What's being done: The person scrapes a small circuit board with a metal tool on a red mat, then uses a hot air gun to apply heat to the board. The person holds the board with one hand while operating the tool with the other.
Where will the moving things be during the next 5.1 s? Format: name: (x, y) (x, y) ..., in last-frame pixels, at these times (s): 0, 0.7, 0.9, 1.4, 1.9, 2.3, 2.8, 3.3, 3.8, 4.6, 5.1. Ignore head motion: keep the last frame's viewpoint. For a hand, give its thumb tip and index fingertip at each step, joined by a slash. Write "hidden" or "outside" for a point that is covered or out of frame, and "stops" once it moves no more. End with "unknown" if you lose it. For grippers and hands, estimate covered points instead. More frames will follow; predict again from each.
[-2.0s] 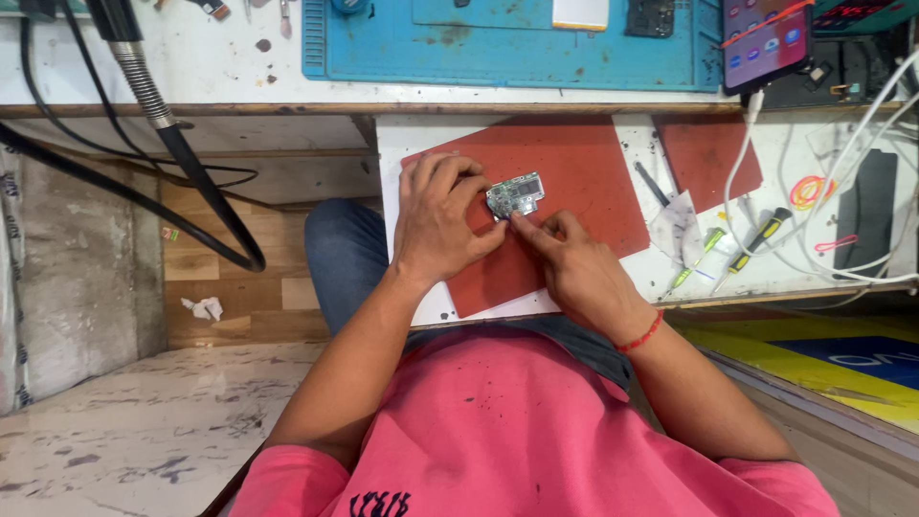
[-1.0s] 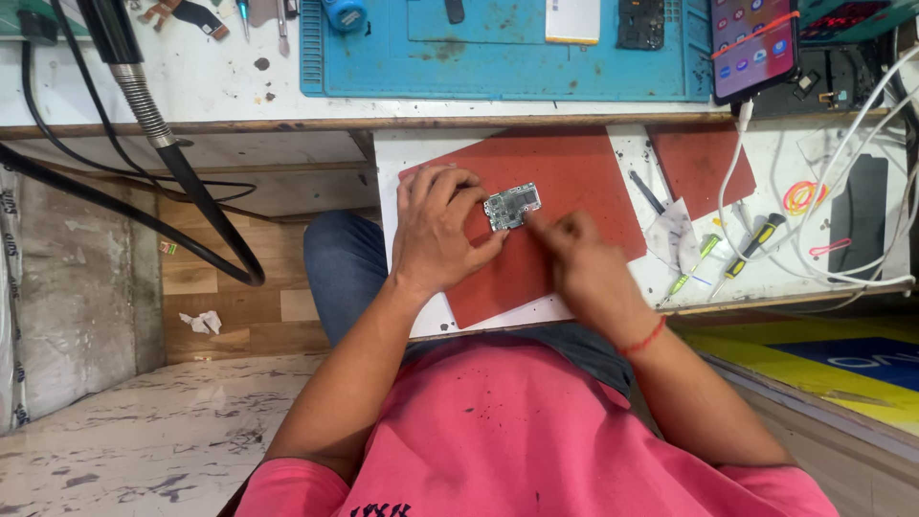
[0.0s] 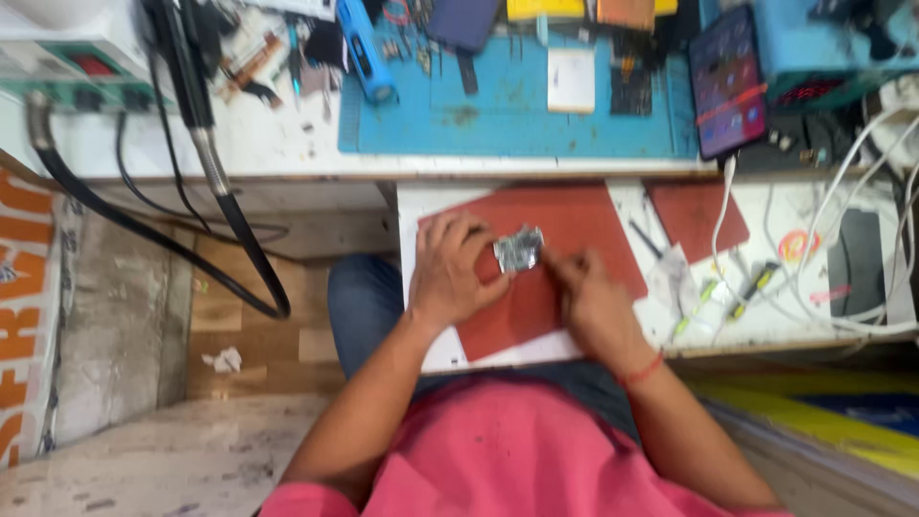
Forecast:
small toothbrush-like cleaning tool: (536, 243) (525, 237) (521, 238) (521, 252) (530, 244) (535, 241) (538, 235) (528, 238) (528, 240) (508, 273) (512, 272)
right hand: (567, 287)/(543, 254) (558, 284)/(537, 247) (557, 287)/(534, 249) (554, 298)/(530, 259) (560, 293)/(536, 254) (564, 287)/(545, 247) (566, 283)/(545, 243) (560, 288)/(538, 250) (559, 286)/(537, 251) (547, 306)/(514, 271) (552, 302)/(517, 266)

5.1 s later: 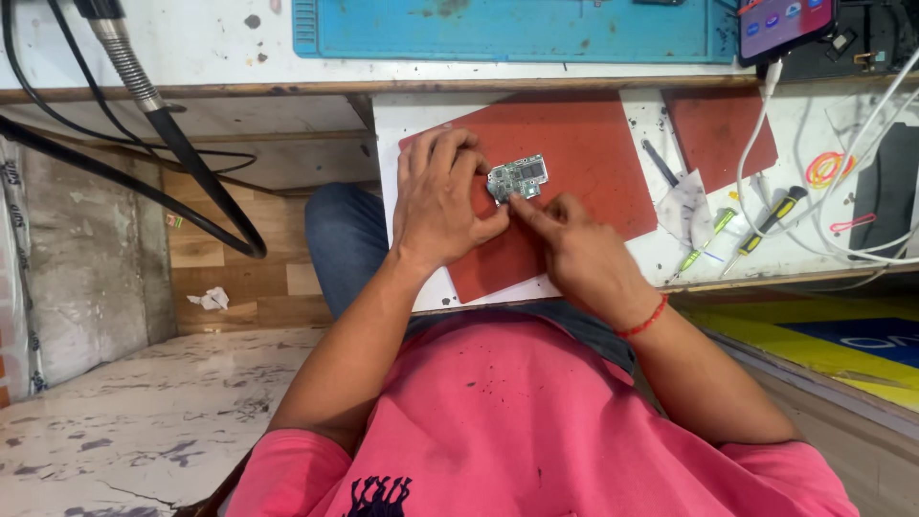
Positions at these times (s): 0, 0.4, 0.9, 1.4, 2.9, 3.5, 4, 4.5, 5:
small toothbrush-like cleaning tool: (508, 195) (520, 180) (508, 192) (512, 192) (514, 192) (534, 153) (509, 182) (508, 194) (514, 185)
right hand: (553, 228)/(514, 189) (567, 230)/(530, 182) (549, 227)/(515, 186) (553, 236)/(515, 188) (551, 228)/(523, 187) (567, 205)/(543, 164) (554, 225)/(517, 187) (548, 228)/(513, 189) (555, 225)/(520, 186)

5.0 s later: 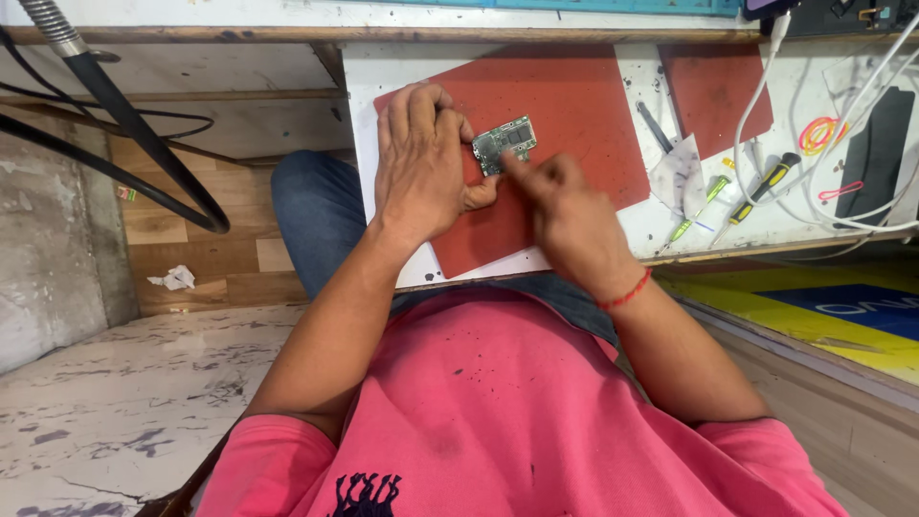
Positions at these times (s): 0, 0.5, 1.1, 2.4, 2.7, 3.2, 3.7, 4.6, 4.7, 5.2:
small toothbrush-like cleaning tool: (500, 152) (515, 128) (501, 165) (500, 158) (527, 128) (525, 130) (525, 125) (509, 146) (511, 138) (500, 159)
right hand: (543, 196)/(507, 153) (555, 190)/(528, 144) (550, 220)/(510, 171) (550, 203)/(512, 158) (568, 187)/(537, 136) (560, 192)/(535, 140) (552, 184)/(530, 137) (549, 198)/(519, 148) (552, 195)/(523, 148) (549, 209)/(508, 156)

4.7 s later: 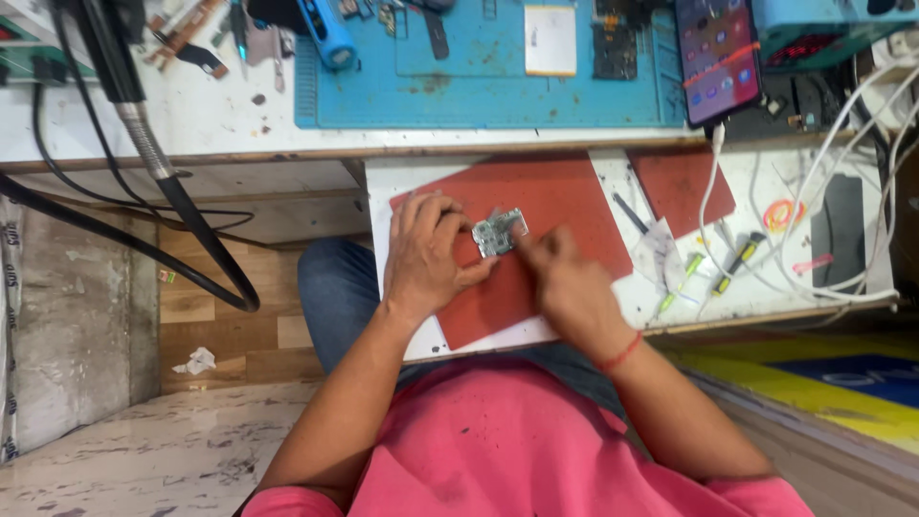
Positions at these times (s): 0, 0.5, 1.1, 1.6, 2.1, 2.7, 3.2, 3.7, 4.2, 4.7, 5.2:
small toothbrush-like cleaning tool: (507, 225) (499, 243) (511, 223) (524, 214) (515, 212) (501, 255) (515, 234) (523, 222) (510, 217) (518, 245) (493, 247)
right hand: (546, 272)/(517, 233) (544, 284)/(505, 240) (546, 266)/(519, 227) (553, 263)/(533, 224) (546, 265)/(523, 219) (539, 292)/(501, 251) (553, 277)/(522, 235) (549, 273)/(532, 228) (548, 274)/(525, 230) (549, 279)/(526, 234) (539, 280)/(502, 243)

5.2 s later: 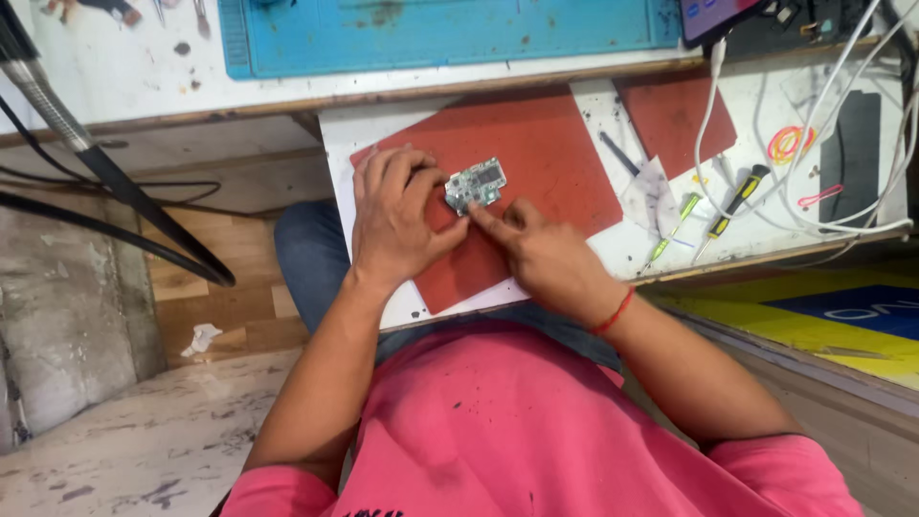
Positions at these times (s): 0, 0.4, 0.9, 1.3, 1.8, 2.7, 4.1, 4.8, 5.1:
small toothbrush-like cleaning tool: (465, 203) (481, 165) (467, 190) (520, 154) (499, 155) (501, 153) (472, 196) (472, 198) (492, 168)
right hand: (518, 234)/(475, 197) (515, 218)/(491, 177) (503, 226)/(475, 192) (546, 199)/(526, 158) (535, 204)/(505, 160) (539, 207)/(511, 165) (518, 229)/(480, 189) (511, 237)/(474, 194) (524, 212)/(497, 176)

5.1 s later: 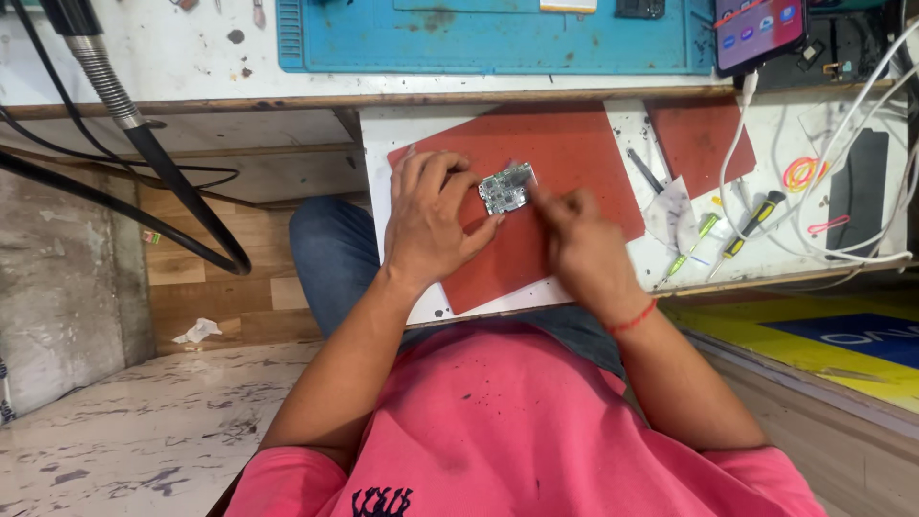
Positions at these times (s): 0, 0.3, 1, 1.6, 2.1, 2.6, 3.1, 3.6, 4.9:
small toothbrush-like cleaning tool: (524, 180) (526, 167) (515, 183) (488, 200) (507, 186) (510, 209) (528, 197) (517, 203) (519, 179)
right hand: (551, 224)/(529, 187) (556, 222)/(536, 179) (554, 243)/(530, 198) (534, 254)/(506, 208) (550, 233)/(516, 191) (552, 246)/(520, 204) (565, 247)/(537, 202) (553, 247)/(527, 206) (555, 225)/(527, 188)

